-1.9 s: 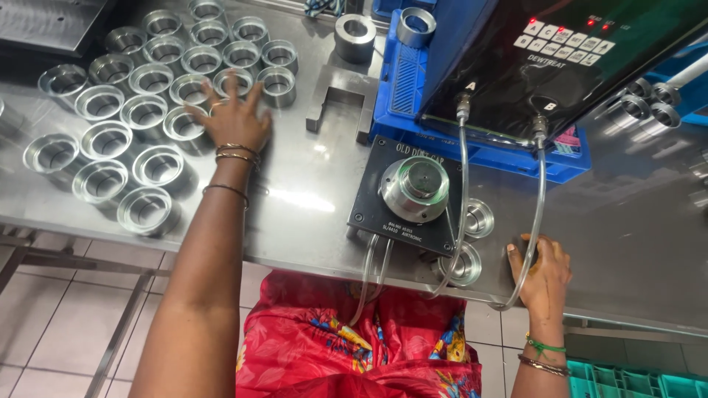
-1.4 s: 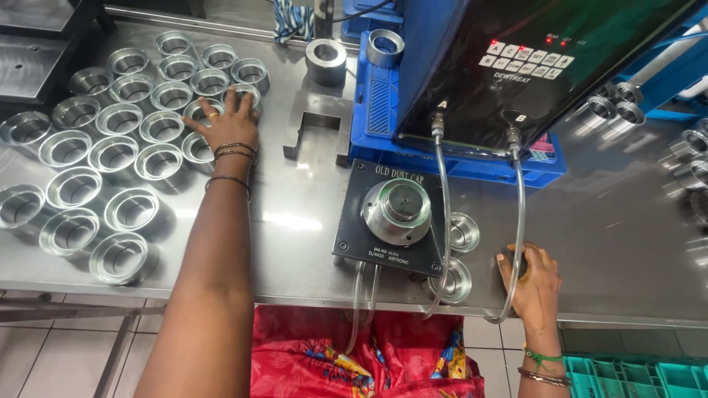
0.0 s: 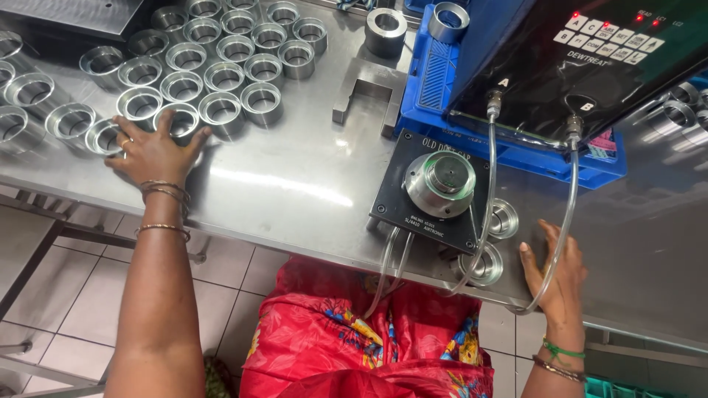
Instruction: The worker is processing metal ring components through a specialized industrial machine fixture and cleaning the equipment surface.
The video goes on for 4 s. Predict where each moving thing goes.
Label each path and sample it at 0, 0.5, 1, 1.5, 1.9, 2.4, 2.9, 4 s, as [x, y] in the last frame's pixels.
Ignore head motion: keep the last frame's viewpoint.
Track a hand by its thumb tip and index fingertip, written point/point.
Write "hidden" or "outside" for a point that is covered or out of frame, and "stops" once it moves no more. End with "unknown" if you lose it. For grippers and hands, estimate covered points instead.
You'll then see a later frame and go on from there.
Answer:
steel ring cap: [447, 177] [452, 179] [455, 183] [436, 126] [369, 130] [370, 110] [373, 105] [369, 112]
steel ring cap: [500, 219] [529, 229] [539, 238] [537, 239] [565, 245] [500, 192] [456, 176] [448, 181]
steel ring cap: [107, 138] [125, 136] stops
steel ring cap: [71, 124] [88, 122] hidden hidden hidden hidden hidden hidden
left hand: [212, 134]/[167, 113] [465, 226]/[453, 157] [463, 227]/[469, 153] [457, 160]/[438, 108] [384, 148]/[369, 127] [375, 136]/[366, 108] [371, 130]/[366, 105] [384, 130]/[364, 120]
right hand: [519, 244]/[541, 224] [506, 250]/[542, 238] [504, 251]/[552, 224] [510, 250]/[547, 228] [543, 240]/[571, 244] [475, 202]/[523, 186] [451, 199]/[499, 157] [594, 223]/[614, 213]

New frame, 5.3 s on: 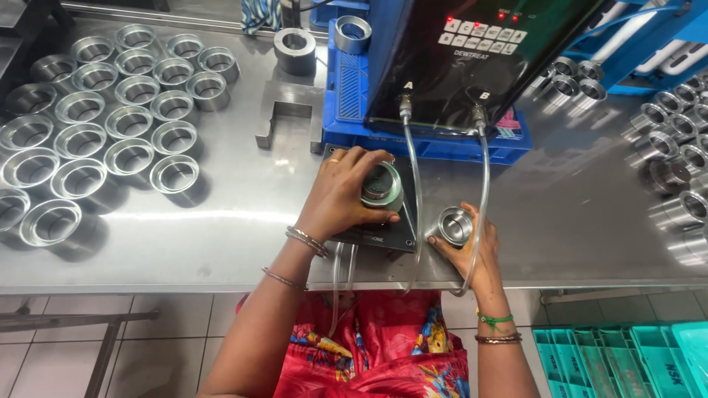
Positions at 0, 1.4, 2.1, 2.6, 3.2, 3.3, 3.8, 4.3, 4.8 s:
steel ring cap: [379, 186] [289, 127] [290, 125] [232, 153] [152, 180] [145, 181] stops
steel ring cap: [455, 227] [475, 191] [372, 178] [372, 178] [372, 178] [372, 178] [371, 180] [379, 181] [285, 124]
left hand: [399, 221]/[389, 159] [300, 152]/[296, 137] [304, 149]/[290, 138] [259, 156]/[233, 158] [177, 167]/[164, 144] [203, 148]/[182, 127] [384, 215]/[364, 150] [400, 211]/[383, 154] [318, 139]/[283, 123]
right hand: [427, 243]/[463, 206] [451, 196]/[486, 170] [423, 175]/[453, 142] [472, 220]/[488, 211] [472, 218]/[486, 213] [470, 220]/[484, 214] [473, 221]/[485, 217] [475, 220]/[483, 218] [480, 220]/[484, 217]

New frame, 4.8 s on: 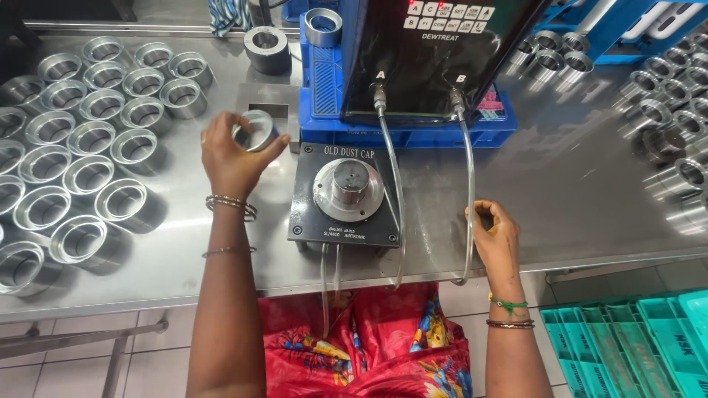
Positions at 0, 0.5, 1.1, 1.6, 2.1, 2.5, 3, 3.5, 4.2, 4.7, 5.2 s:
steel ring cap: [254, 130] [265, 144] [267, 127] [263, 149] [191, 161] [145, 175] [141, 187] stops
blue striped cloth: [230, 15] [230, 15] [230, 15] [230, 15] [230, 15] [230, 15] [230, 15] [230, 15] [234, 20] [309, 149] [389, 265]
left hand: [290, 143]/[251, 130] [288, 168]/[277, 155] [284, 150]/[247, 121] [286, 161]/[265, 157] [222, 161]/[200, 170] [173, 173]/[150, 161] [240, 111]/[234, 93] [232, 47]/[226, 21] [228, 16]/[215, 5] [271, 143]/[255, 109] [360, 276]/[359, 215]
right hand: [467, 211]/[471, 207] [463, 209]/[471, 207] [460, 209]/[469, 207] [460, 209]/[469, 208] [459, 210]/[468, 208] [460, 209]/[469, 208] [453, 217]/[460, 212] [458, 214]/[466, 211] [461, 215]/[470, 215] [498, 207]/[506, 204] [436, 242]/[425, 231]

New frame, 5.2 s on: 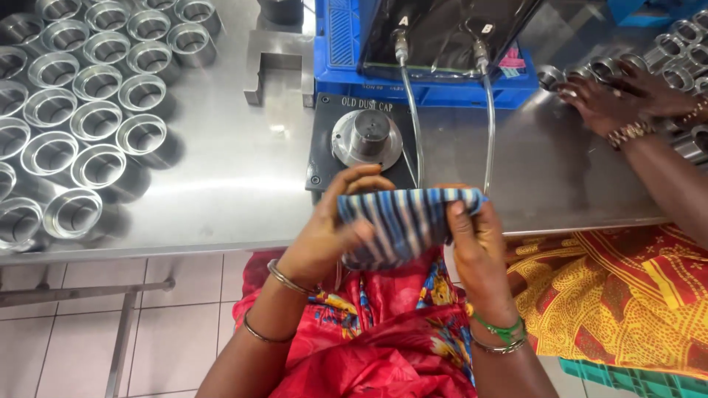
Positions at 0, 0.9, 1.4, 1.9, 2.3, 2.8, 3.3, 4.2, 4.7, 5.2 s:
blue striped cloth: [404, 224] [404, 248] [454, 128] [376, 120] [402, 151] [372, 199] [340, 71] [334, 177] [389, 169] [388, 156]
left hand: [379, 229]/[377, 170] [324, 186]/[348, 190] [320, 165]/[309, 154] [318, 174]/[305, 156] [311, 171]/[308, 156] [266, 127]/[303, 133] [269, 129]/[305, 138] [277, 135]/[298, 121] [277, 136]/[305, 127] [282, 132]/[310, 125]
right hand: [452, 204]/[440, 193] [427, 216]/[424, 197] [486, 106]/[493, 81] [384, 144]/[371, 117] [382, 183]/[399, 147] [383, 227]/[370, 193] [344, 110]/[356, 65] [314, 208]/[328, 174] [408, 176]/[414, 167] [395, 148]/[388, 126]

